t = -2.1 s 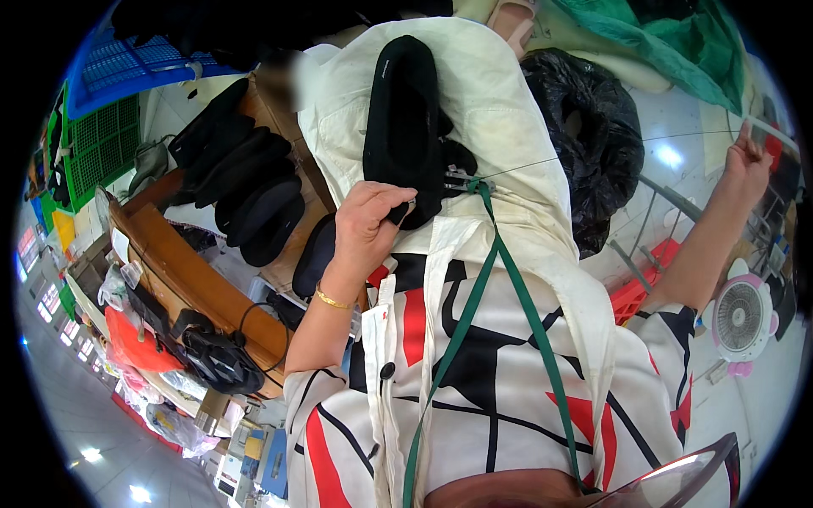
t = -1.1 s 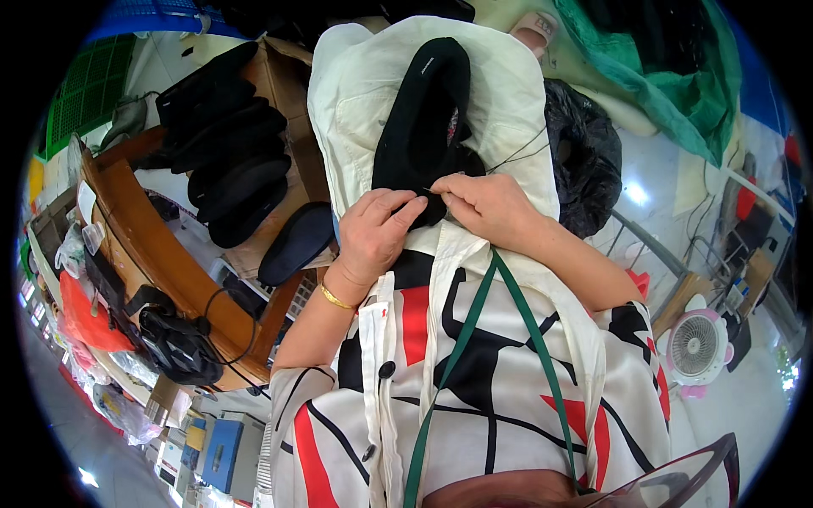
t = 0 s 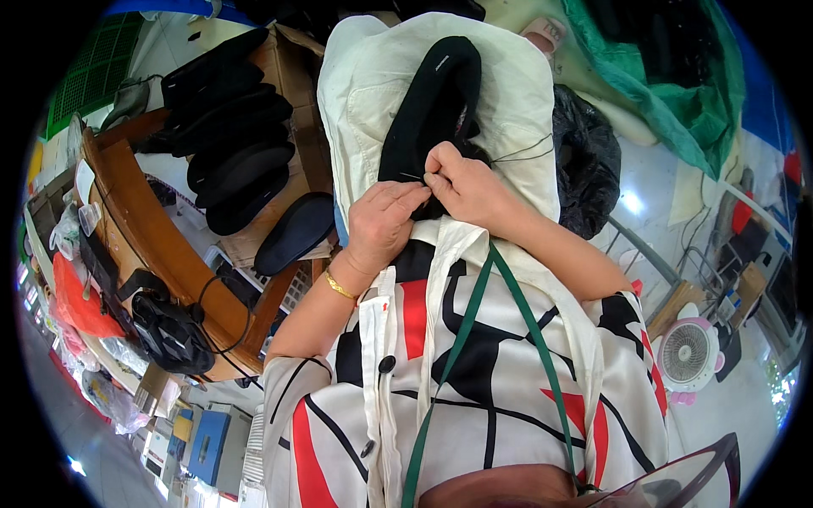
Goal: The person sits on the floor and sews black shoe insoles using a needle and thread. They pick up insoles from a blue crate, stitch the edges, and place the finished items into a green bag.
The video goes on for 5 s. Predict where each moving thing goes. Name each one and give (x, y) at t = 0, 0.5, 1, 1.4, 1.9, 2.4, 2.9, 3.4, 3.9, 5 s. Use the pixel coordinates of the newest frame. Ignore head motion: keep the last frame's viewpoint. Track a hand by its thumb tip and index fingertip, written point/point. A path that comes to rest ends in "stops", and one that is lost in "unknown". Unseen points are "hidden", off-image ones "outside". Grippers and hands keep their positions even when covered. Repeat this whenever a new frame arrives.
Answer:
black fabric shoe: (428, 124) (429, 116) (433, 124) (432, 124) (432, 123) (432, 122) (432, 121) (429, 115) (439, 107) (438, 120)
sewing needle with black thread: (417, 177) (409, 175) (663, 71) (551, 98) (435, 191) (431, 190) (428, 185) (421, 184) (409, 156) hidden
left hand: (403, 208)/(425, 192) (401, 203)/(423, 191) (413, 196)/(422, 184) (415, 195)/(419, 183) (414, 196)/(415, 189) (412, 195)/(414, 189) (415, 195)/(412, 185) (403, 207)/(405, 190) (399, 200)/(410, 187) (415, 194)/(420, 180)
right hand: (431, 176)/(436, 171) (417, 169)/(419, 162) (706, 78)/(706, 85) (565, 87)/(559, 74) (450, 198)/(447, 192) (449, 196)/(446, 192) (443, 201)/(448, 194) (420, 190)/(436, 182) (416, 174)/(419, 173) unknown

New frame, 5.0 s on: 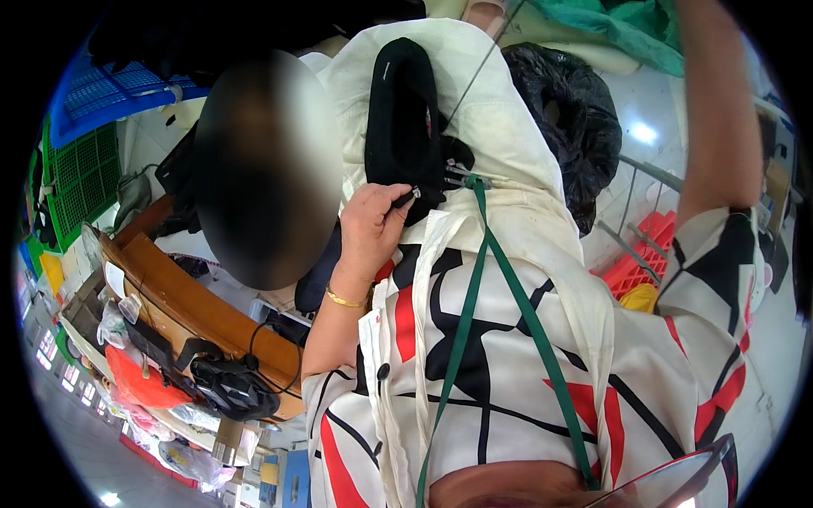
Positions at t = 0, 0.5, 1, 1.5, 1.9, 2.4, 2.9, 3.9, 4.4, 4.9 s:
black fabric shoe: (404, 127) (402, 129) (398, 119) (347, 161) (365, 143) (356, 148) (355, 147) (360, 143) (365, 148) (369, 148)
sewing needle with black thread: hidden hidden hidden outside (527, 16) (322, 104) (354, 137) (347, 135) (344, 118) (492, 71)
left hand: (407, 202)/(407, 188) (404, 190)/(399, 182) (397, 207)/(373, 214) (266, 129)/(275, 105) (312, 132)/(305, 140) (328, 146)/(313, 139) (309, 128)/(299, 125) (329, 134)/(316, 120) (329, 133)/(313, 117) (336, 113)/(301, 116)

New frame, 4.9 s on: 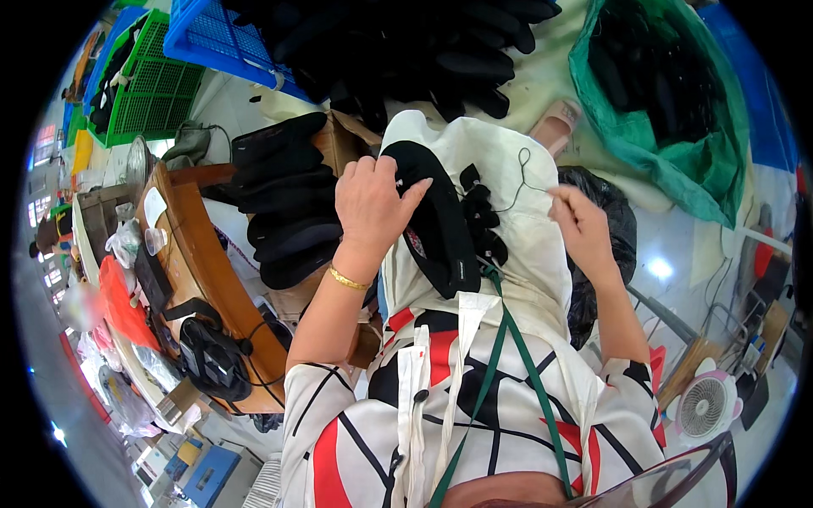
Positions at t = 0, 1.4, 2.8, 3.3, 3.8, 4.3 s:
sewing needle with black thread: (546, 192) (412, 192) stops
left hand: (420, 179)/(393, 168) (395, 183)/(394, 191) stops
right hand: (553, 208)/(551, 195) (425, 206)/(426, 200) (428, 198)/(428, 194) stops

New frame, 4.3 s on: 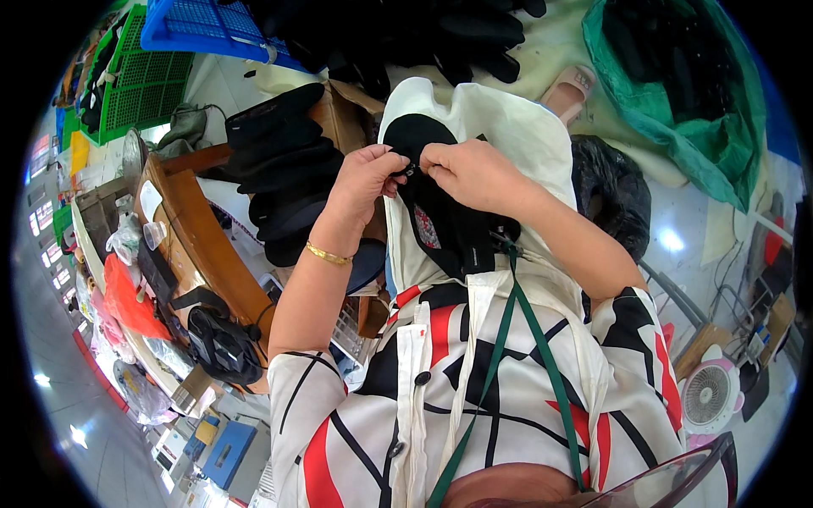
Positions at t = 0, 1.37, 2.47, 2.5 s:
sewing needle with black thread: (420, 164) (401, 150) (569, 124) (548, 122)
right hand: (435, 169)/(432, 167) (416, 151)/(415, 146) (585, 107)/(581, 91) (554, 118)/(547, 102)

